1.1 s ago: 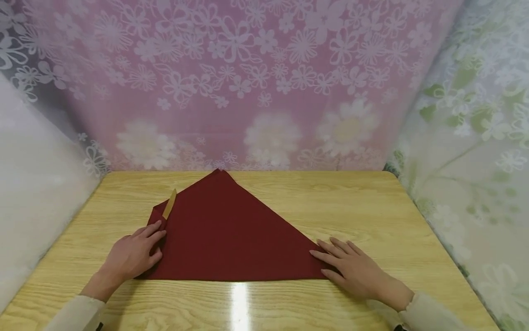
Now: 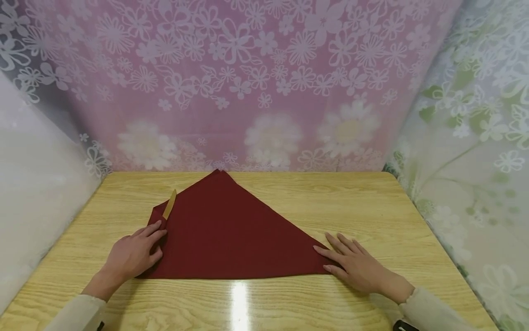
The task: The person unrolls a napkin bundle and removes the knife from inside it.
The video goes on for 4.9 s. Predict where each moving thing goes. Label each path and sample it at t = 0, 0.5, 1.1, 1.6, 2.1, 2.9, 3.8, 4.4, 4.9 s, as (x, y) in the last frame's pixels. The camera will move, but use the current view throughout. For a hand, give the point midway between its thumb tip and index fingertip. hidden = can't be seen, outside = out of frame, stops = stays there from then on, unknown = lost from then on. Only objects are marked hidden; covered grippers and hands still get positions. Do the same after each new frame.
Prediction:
gold table knife: (165, 218) (165, 218) (165, 218) (165, 218) (165, 218) (163, 220) (160, 219) (155, 219) (149, 222)
left hand: (170, 239) (170, 239) (170, 238) (170, 238) (168, 239) (167, 237) (166, 235) (160, 232) (152, 236)

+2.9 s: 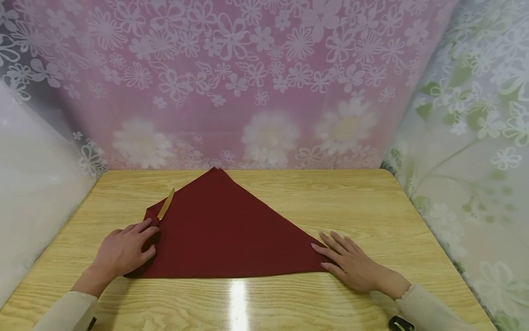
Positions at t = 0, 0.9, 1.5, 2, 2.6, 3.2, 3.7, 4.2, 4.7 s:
gold table knife: (160, 219) (156, 218) (151, 219) (144, 221) stops
left hand: (164, 236) (162, 234) (156, 232) (148, 235) (149, 238) (149, 240) (156, 244) (155, 244) (150, 244)

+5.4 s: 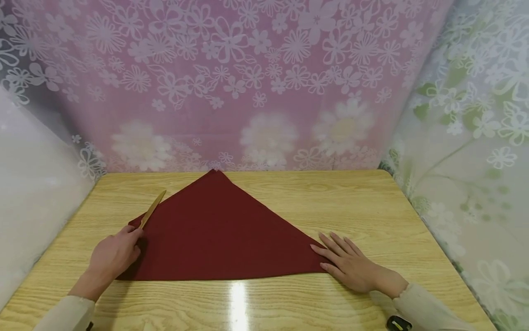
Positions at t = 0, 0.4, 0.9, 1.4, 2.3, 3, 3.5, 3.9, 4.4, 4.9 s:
gold table knife: (143, 223) (143, 223) (142, 223) (137, 223) (122, 225) stops
left hand: (146, 243) (147, 241) (146, 240) (141, 239) (124, 242) (129, 251) (125, 254) (123, 253) (115, 254) (107, 257)

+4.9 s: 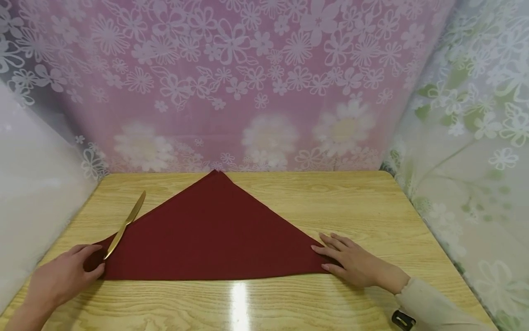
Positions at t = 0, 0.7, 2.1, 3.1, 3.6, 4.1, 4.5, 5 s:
left hand: (110, 257) (88, 257) unknown

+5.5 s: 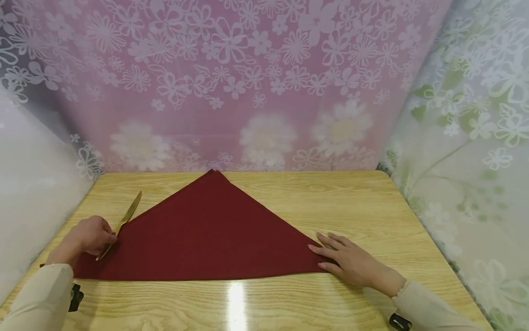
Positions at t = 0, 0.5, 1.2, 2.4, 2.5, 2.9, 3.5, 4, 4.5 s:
gold table knife: (121, 225) (118, 225) (139, 206) (270, 189) (276, 191) (297, 198) (303, 202) stops
left hand: (121, 240) (119, 239) (137, 222) (263, 196) (269, 195) (290, 201) stops

